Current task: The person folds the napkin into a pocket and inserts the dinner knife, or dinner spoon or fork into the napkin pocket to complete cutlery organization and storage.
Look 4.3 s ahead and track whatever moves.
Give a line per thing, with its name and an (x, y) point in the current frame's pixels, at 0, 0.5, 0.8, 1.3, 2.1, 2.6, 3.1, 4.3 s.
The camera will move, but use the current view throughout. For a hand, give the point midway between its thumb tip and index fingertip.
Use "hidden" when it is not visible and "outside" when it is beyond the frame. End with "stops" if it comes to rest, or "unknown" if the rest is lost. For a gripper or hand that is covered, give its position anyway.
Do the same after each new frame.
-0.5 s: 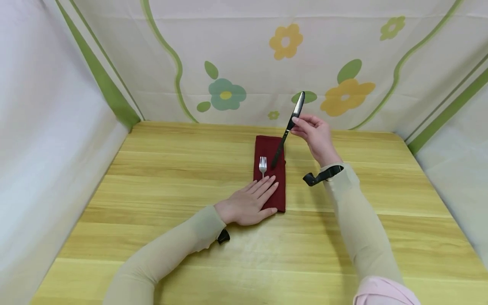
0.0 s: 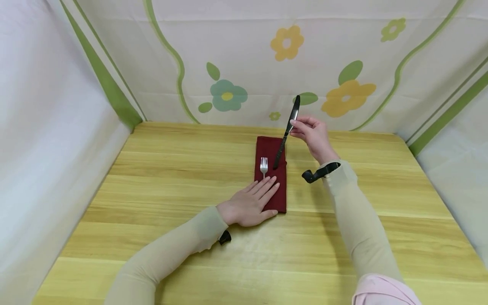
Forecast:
dinner knife: (287, 133) (284, 139) (281, 146) (278, 155) (278, 157) (278, 158) (276, 159) (274, 161)
right hand: (293, 120) (287, 126) (283, 134) (280, 146) (277, 149) (279, 151) (277, 155) unknown

